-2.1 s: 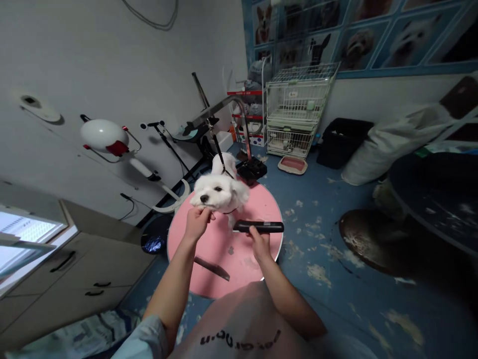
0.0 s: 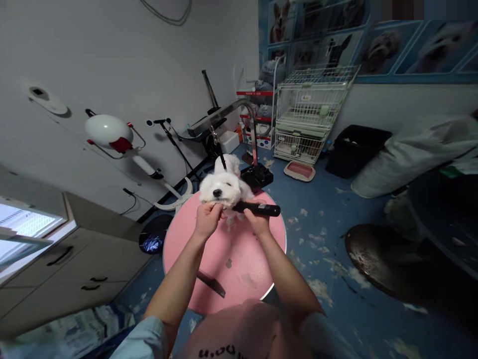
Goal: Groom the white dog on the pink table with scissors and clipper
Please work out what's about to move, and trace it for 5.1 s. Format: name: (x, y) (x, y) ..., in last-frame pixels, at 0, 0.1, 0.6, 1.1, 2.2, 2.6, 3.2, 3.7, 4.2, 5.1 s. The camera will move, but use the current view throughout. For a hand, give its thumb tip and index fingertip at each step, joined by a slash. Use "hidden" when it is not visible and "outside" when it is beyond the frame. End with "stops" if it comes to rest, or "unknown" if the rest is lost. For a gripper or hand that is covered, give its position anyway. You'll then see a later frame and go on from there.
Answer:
black electric clipper: (258, 209) (252, 215) (238, 231) (228, 233) (226, 234) (225, 235) (234, 237) (241, 231) (249, 217) (239, 235)
right hand: (244, 210)/(248, 204) (241, 214)/(247, 207) (230, 228)/(236, 219) (223, 230)/(227, 221) unknown

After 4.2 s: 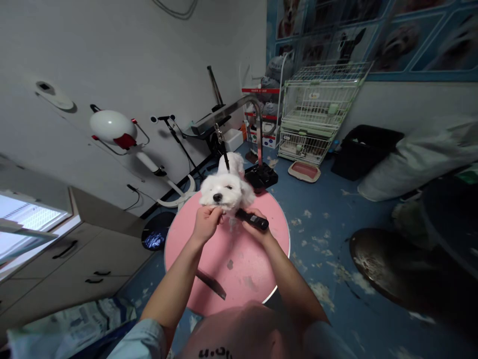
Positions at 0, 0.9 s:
black electric clipper: (252, 219) (242, 238)
right hand: (243, 221)/(245, 212) (231, 234)/(237, 225)

